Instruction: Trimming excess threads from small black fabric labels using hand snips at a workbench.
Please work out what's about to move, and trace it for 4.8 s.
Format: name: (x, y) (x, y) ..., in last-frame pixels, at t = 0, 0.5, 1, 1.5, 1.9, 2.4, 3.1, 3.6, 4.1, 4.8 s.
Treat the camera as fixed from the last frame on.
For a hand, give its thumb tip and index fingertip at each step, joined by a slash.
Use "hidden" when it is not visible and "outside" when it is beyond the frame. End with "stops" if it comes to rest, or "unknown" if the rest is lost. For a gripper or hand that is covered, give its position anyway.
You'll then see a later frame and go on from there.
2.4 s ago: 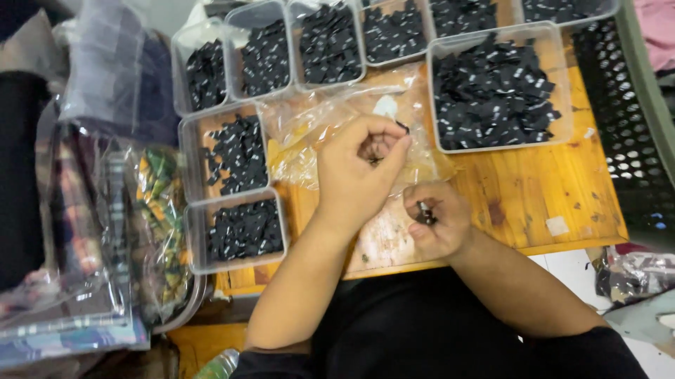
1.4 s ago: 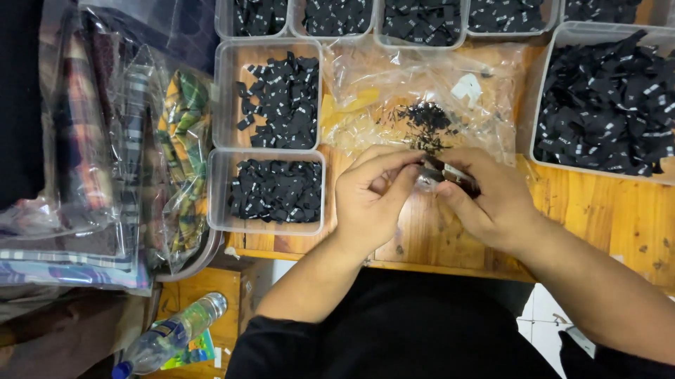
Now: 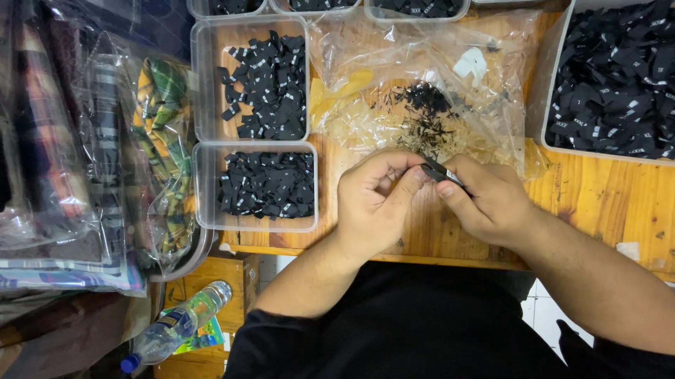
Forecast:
left hand: (422, 166)/(424, 164) (422, 168)/(424, 167) (421, 170)/(424, 167) (420, 169)/(422, 171) (426, 172)/(429, 176) (423, 170)/(427, 175) (416, 160)/(420, 150) (418, 161)/(423, 154) stops
right hand: (445, 181)/(443, 189) (443, 180)/(443, 191) (442, 181)/(444, 192) (440, 181)/(443, 190) (437, 183)/(444, 190) (439, 183)/(442, 190) (450, 165)/(447, 189) (439, 177)/(437, 189) (439, 179)/(436, 189) (449, 175)/(444, 187)

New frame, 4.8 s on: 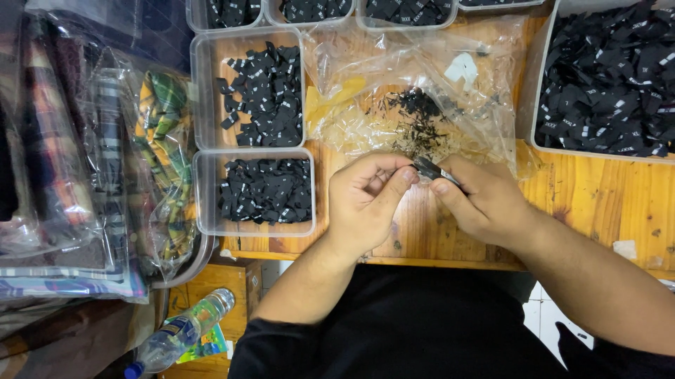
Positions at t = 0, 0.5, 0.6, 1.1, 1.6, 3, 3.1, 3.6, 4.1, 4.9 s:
small black fabric label: (415, 166) (413, 168) (413, 169) (412, 168) (414, 166) (403, 162) (405, 165) (408, 164) (411, 161) (400, 157)
left hand: (410, 168)/(412, 162) (413, 169)/(416, 164) (414, 168)/(415, 164) (413, 169)/(415, 165) (413, 168)/(414, 163) (400, 166)/(402, 140) (404, 166)/(403, 143) (397, 161)/(399, 151) (405, 163)/(403, 150) (397, 163)/(389, 158)

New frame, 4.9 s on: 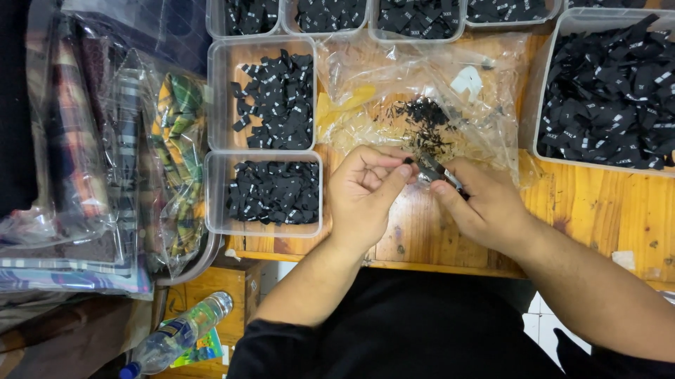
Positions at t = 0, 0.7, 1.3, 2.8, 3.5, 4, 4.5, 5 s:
black thread snips: (445, 176) (446, 182) (445, 184) (445, 188) stops
small black fabric label: (408, 161) (418, 168) (418, 173) (419, 179) stops
left hand: (406, 168)/(398, 162) (413, 171)/(412, 159) (418, 177)/(419, 167) (420, 181)/(420, 171) (418, 182)/(420, 173) (418, 184)/(419, 173) (419, 186)/(420, 177) (420, 185)/(420, 178)
right hand: (441, 179)/(438, 184) (440, 187)/(436, 189) (440, 188)/(435, 191) (441, 190)/(442, 201) (439, 191)/(441, 202) (437, 194)/(439, 204) stops

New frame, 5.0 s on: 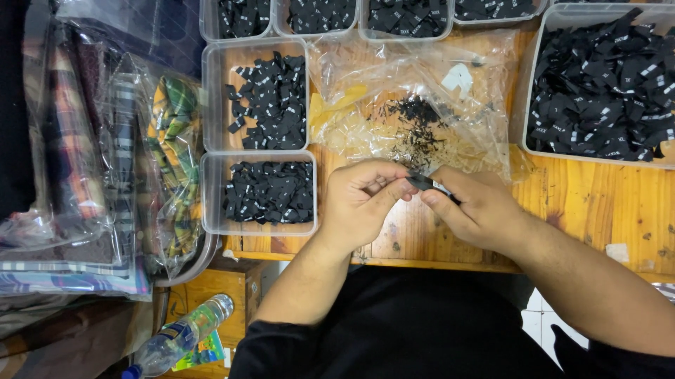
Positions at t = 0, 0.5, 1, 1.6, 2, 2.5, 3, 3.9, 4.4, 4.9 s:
black thread snips: (435, 186) (434, 186) (434, 184) (435, 171) (435, 180) (434, 182) (435, 181) (433, 170) (433, 178) (436, 179)
small black fabric label: (409, 178) (409, 178) (409, 176) (407, 163) stops
left hand: (410, 181)/(410, 174) (409, 183)/(411, 175) (411, 182)/(412, 176) (403, 170)/(407, 157) (403, 172)/(407, 162) stops
right hand: (425, 191)/(429, 201) (426, 189)/(430, 197) (425, 185)/(431, 194) (441, 173)/(438, 197) (430, 184)/(429, 199) (431, 184)/(430, 196) (431, 183)/(433, 198) (440, 170)/(438, 199) (433, 177)/(434, 196) (433, 179)/(435, 196)

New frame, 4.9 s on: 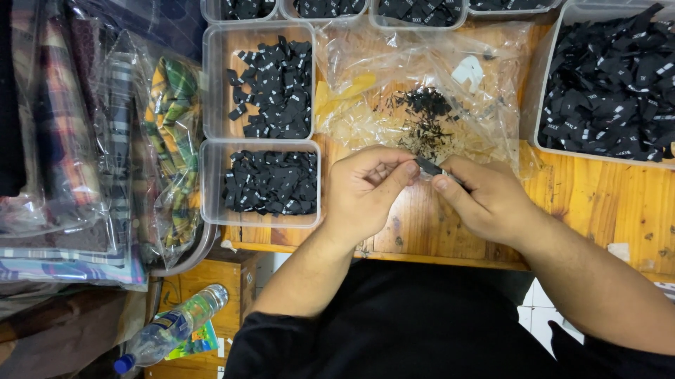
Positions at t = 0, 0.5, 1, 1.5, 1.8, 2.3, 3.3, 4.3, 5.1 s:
small black fabric label: (417, 160) (417, 161) (417, 162) (417, 162) (417, 162) (416, 160) (417, 161) (407, 146) (412, 150)
left hand: (414, 164)/(416, 154) (414, 162)/(416, 154) (414, 164)/(417, 156) (414, 162)/(417, 154) (413, 163)/(415, 155) (413, 163)/(415, 155) (413, 164)/(416, 158) (388, 158)/(404, 137) (407, 159)/(411, 138)
right hand: (441, 172)/(442, 189) (439, 175)/(440, 187) (440, 177)/(440, 187) (441, 176)/(441, 188) (447, 167)/(446, 191) (442, 174)/(444, 189) (441, 173)/(441, 190) (447, 169)/(443, 181) (432, 188)/(436, 180)

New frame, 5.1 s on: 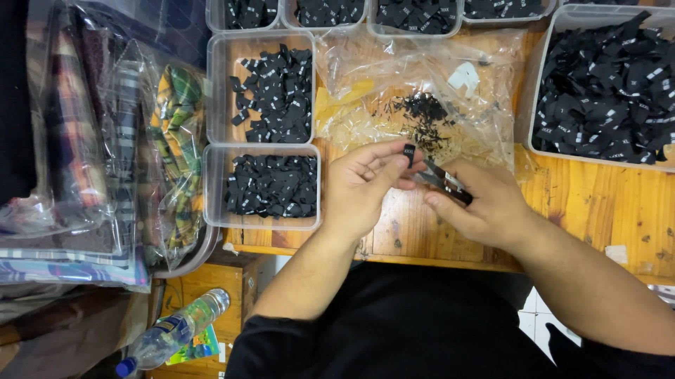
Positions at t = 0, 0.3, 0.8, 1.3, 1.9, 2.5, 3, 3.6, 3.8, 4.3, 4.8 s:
black thread snips: (445, 182) (470, 178) (468, 176) (531, 59) outside (633, 83) (573, 121) (597, 106) (600, 104) (486, 195) (490, 171)
small black fabric label: (409, 154) (419, 163) (432, 171) (480, 79) hidden hidden hidden hidden hidden hidden hidden
small black fabric label: hidden hidden hidden hidden hidden hidden hidden (562, 100) (555, 98) (444, 157) (434, 144)
left hand: (404, 162)/(409, 142) (418, 171)/(416, 143) (432, 185)/(432, 155) (440, 224)/(440, 220) (435, 218)/(444, 203) (462, 204)/(476, 185) (444, 171)/(476, 162) (437, 170)/(469, 160) (448, 172)/(472, 164) (437, 165)/(435, 142) (430, 153)/(429, 136)
right hand: (429, 190)/(434, 183) (449, 175)/(453, 160) (445, 175)/(446, 172) (495, 64)/(504, 69) outside (606, 84)/(618, 100) (569, 129)/(548, 111) (567, 105)/(561, 99) (563, 99)/(560, 92) (450, 168)/(447, 160) (460, 150)/(453, 129)

